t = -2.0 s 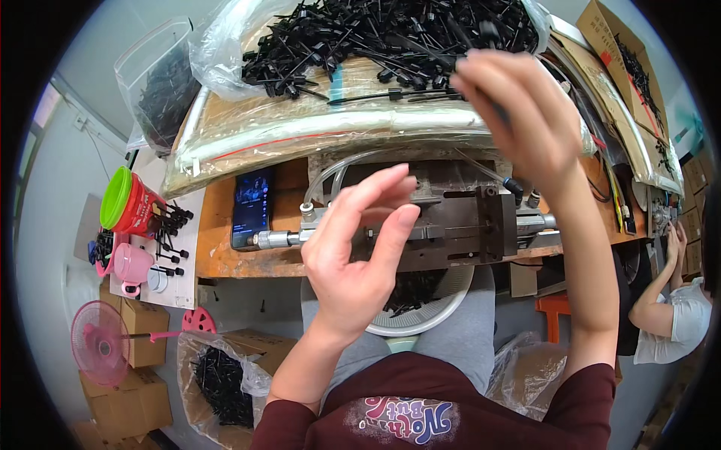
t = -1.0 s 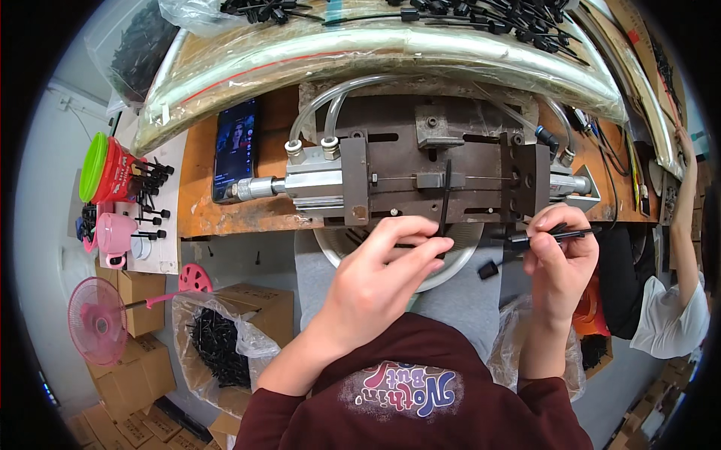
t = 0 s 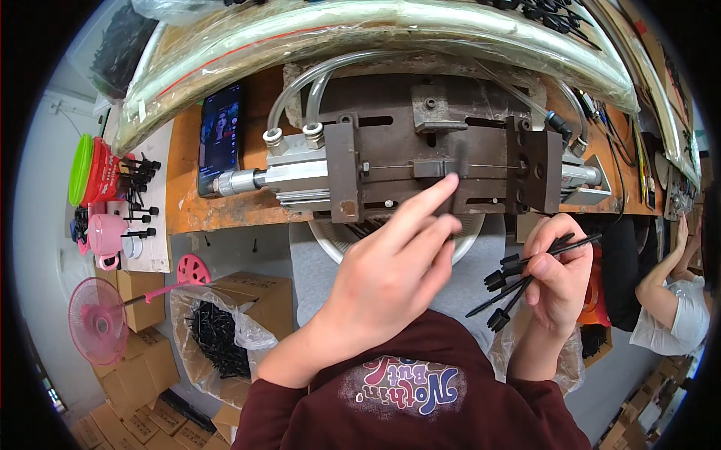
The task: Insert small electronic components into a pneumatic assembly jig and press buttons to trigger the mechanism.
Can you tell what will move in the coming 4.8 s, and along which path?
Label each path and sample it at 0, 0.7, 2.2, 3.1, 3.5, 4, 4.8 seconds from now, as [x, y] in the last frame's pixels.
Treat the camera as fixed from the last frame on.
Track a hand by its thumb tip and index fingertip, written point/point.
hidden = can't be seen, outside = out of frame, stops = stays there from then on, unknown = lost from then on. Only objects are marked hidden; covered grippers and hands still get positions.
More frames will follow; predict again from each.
bunch of black plastic stem parts: [527, 272] [488, 316] [502, 303] [501, 279] [516, 263] [539, 262] [549, 227]
black plastic stem with cap: hidden [390, 360] [375, 400] [378, 362] [451, 280] [454, 273] [451, 284]
black plastic stem with cap: hidden hidden [487, 272] [464, 240] [438, 155] [438, 152] hidden
left hand: [441, 249]/[452, 230] [465, 336]/[476, 292] [427, 339]/[441, 324] [431, 315]/[434, 295] [437, 235]/[437, 215] [442, 236]/[439, 210] [431, 238]/[438, 217]
right hand: [526, 258]/[540, 247] [479, 288]/[484, 267] [501, 253]/[489, 249] [511, 235]/[497, 220] [536, 246]/[533, 236] [574, 241]/[562, 238] [554, 251]/[560, 228]

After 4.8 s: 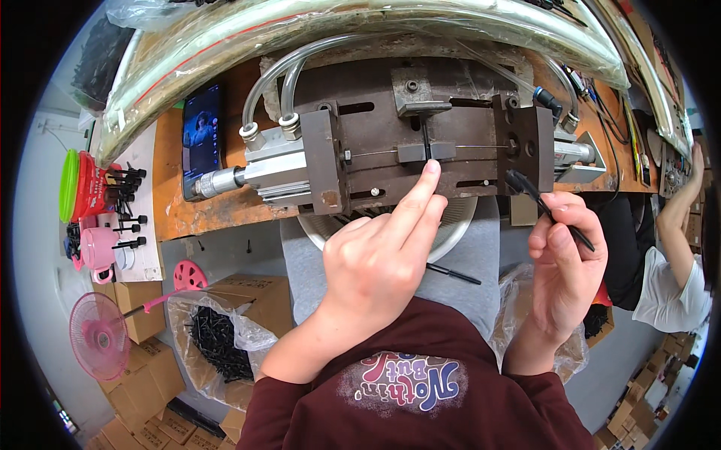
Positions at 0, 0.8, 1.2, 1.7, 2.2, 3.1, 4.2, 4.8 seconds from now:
black plastic stem with cap: [447, 272] [385, 352] [451, 264] [457, 257] [378, 307] [438, 254] [460, 268] [456, 271]
black plastic stem with cap: [428, 144] [430, 179] hidden hidden hidden hidden hidden hidden
black plastic stem with cap: hidden [472, 265] [428, 141] [427, 137] [410, 225] hidden hidden hidden
black plastic stem with cap: hidden [527, 203] [560, 197] [562, 210] [443, 190] [427, 167] hidden hidden
left hand: [424, 225]/[429, 203] [462, 319]/[472, 281] [436, 221]/[433, 199] [432, 218]/[433, 199] [430, 295]/[416, 249] [420, 338]/[423, 312] [430, 349]/[438, 322] [430, 347]/[433, 319]
right hand: [553, 233]/[557, 209] [558, 219]/[547, 158] [592, 237]/[591, 197] [543, 261]/[577, 228] [457, 246]/[460, 229] [452, 223]/[432, 210] [483, 229]/[461, 229] [476, 237]/[456, 232]

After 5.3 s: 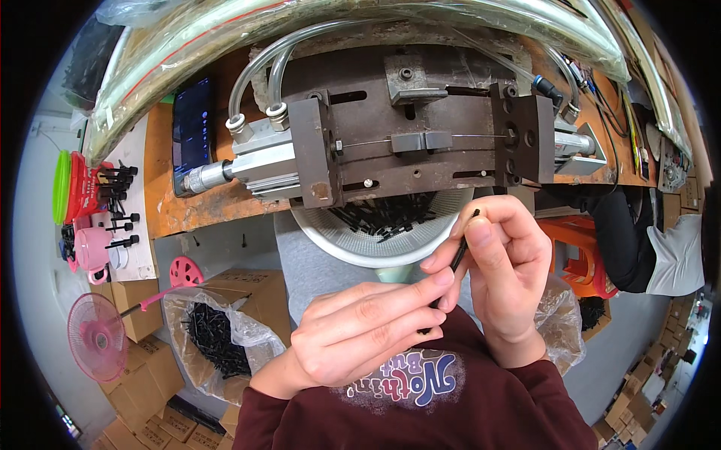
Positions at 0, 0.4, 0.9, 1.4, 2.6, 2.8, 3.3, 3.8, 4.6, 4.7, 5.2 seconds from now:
black plastic stem with cap: [455, 262] [456, 261] [464, 224] [425, 126] hidden hidden hidden hidden hidden hidden hidden
left hand: [430, 339]/[433, 308] [431, 338]/[431, 307] [436, 304]/[441, 275] [433, 211]/[432, 189] [381, 265]/[381, 241] [380, 267]/[382, 260] [206, 282]/[211, 236] [132, 183]/[143, 148] [189, 360]/[160, 245] [238, 373]/[198, 258] [400, 311]/[374, 275]
right hand: [473, 228]/[454, 221] [475, 229]/[456, 222] [464, 234]/[452, 230] [480, 240]/[470, 227] outside outside outside outside outside outside unknown

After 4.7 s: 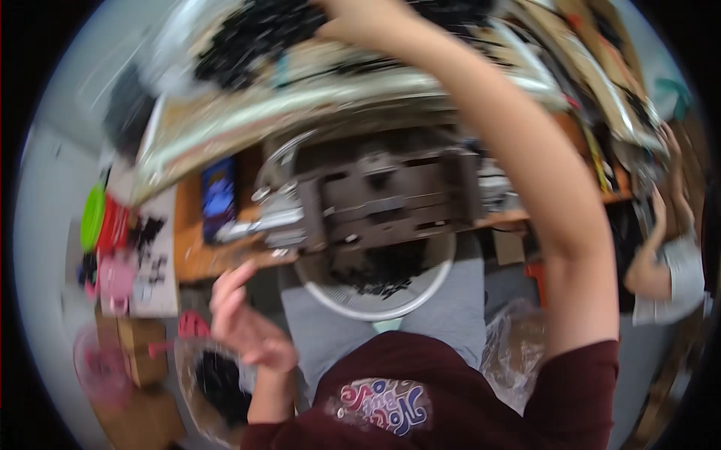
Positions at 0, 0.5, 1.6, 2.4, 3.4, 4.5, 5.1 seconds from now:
bunch of black plastic stem parts: hidden hidden [431, 165] [484, 242] [459, 254] [478, 261] [458, 279]
black plastic stem with cap: hidden hidden hidden hidden [416, 245] [383, 195] [381, 250]
left hand: [254, 364]/[232, 284] [371, 318]/[348, 290] [393, 255]/[393, 230] [395, 256]/[397, 239] [421, 298]/[424, 270] [397, 258]/[395, 241] [424, 309]/[436, 281]
right hand: [325, 26]/[326, 16] outside [454, 149]/[436, 134] [466, 250]/[481, 235] [449, 262]/[450, 249] [458, 265]/[473, 255] [469, 272]/[469, 263]

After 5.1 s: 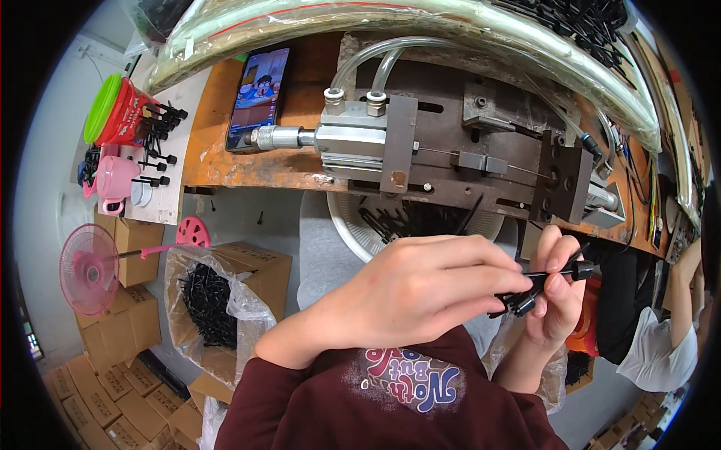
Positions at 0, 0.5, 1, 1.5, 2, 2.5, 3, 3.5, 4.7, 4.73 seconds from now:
bunch of black plastic stem parts: [541, 283] [539, 295] [568, 274] [580, 256] [567, 266] [532, 250] [551, 259] [549, 266] hidden hidden
black plastic stem with cap: hidden hidden [511, 292] [483, 159] [484, 150] [479, 199] hidden hidden hidden hidden
black plastic stem with cap: hidden hidden hidden hidden hidden hidden hidden hidden [492, 199] [490, 179]
left hand: [493, 303]/[524, 278] [488, 322]/[520, 274] [469, 331]/[495, 295] [469, 232]/[476, 212] [469, 228]/[476, 209] [504, 308]/[518, 277] [473, 236]/[480, 212] [475, 229]/[478, 206] [480, 276]/[490, 237] [478, 266]/[488, 232]
right hand: [552, 279]/[551, 267] [564, 283]/[557, 268] [603, 259]/[595, 248] [585, 265]/[595, 254] [547, 259]/[571, 259] [509, 264]/[519, 241] [524, 251]/[547, 248] [524, 264]/[546, 261] [558, 246]/[550, 210] [559, 246]/[552, 211]

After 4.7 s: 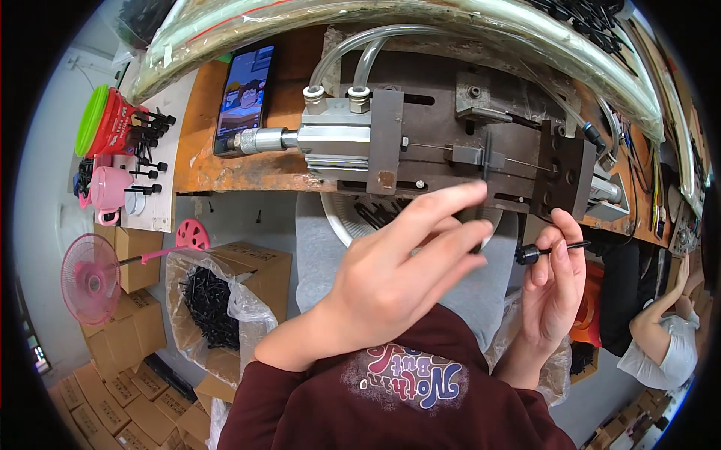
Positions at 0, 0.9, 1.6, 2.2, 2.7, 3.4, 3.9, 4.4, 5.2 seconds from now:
black plastic stem with cap: [486, 174] [476, 141] hidden hidden hidden hidden hidden hidden hidden
black plastic stem with cap: [550, 250] [534, 262] [510, 269] [510, 268] [504, 268] [497, 229] [500, 214] [500, 224] [467, 181]
left hand: [474, 267]/[484, 232] [467, 226]/[472, 205] [469, 321]/[494, 306] [452, 331]/[475, 316] [453, 329]/[471, 314] [454, 294]/[472, 274] [467, 282]/[476, 264] [466, 282]/[466, 269] [450, 267]/[455, 246]
right hand: [560, 243]/[552, 205] [520, 259]/[528, 265] [547, 236]/[518, 222] [532, 237]/[516, 243] [526, 237]/[510, 243] [512, 244]/[502, 227] unknown

